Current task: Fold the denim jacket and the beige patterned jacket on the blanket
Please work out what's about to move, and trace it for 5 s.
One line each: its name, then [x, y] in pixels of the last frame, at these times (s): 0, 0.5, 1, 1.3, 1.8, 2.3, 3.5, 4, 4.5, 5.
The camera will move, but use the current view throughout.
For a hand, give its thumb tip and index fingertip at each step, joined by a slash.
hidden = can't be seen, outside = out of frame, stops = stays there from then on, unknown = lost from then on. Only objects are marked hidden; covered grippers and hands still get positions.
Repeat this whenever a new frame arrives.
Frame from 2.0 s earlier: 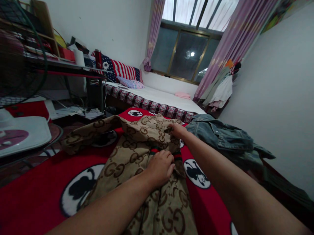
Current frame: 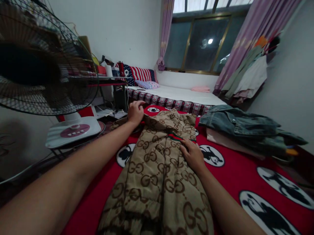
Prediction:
beige patterned jacket: [158, 157] [160, 156] [177, 173] [171, 163] [172, 162] [167, 162] [167, 148] [164, 153] [161, 151] [161, 148]
left hand: [141, 110]/[145, 106] [132, 125]/[129, 122] [216, 140]/[209, 138] [183, 164]/[185, 157] outside/[204, 230] [186, 153]/[187, 153] [162, 125]/[161, 127] [160, 126]/[162, 129] [162, 118]/[165, 116] [156, 115]/[156, 114]

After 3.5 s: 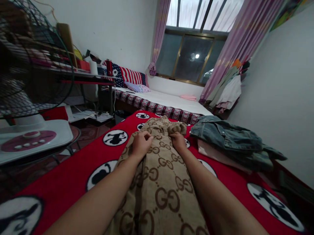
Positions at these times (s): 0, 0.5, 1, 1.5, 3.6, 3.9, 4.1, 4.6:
beige patterned jacket: [157, 163] [153, 171] [150, 168] [150, 164] [158, 203] [169, 133] [165, 137] [162, 140]
left hand: [152, 136]/[151, 139] [150, 137]/[151, 140] [152, 128]/[155, 125] [145, 123]/[145, 122] outside [157, 116]/[153, 110] [164, 130]/[160, 116] [164, 148]/[162, 139]
right hand: [176, 135]/[170, 132] [157, 152]/[158, 141] [157, 163]/[147, 154] [157, 162]/[148, 151] unknown

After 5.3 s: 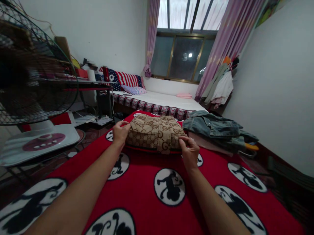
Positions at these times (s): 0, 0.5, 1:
beige patterned jacket: [155, 133] [153, 139] [154, 141]
left hand: [130, 124]/[129, 124] [138, 131]/[134, 123] [150, 133]/[151, 126]
right hand: [180, 140]/[179, 139] [174, 146]/[174, 133] [178, 143]/[175, 142]

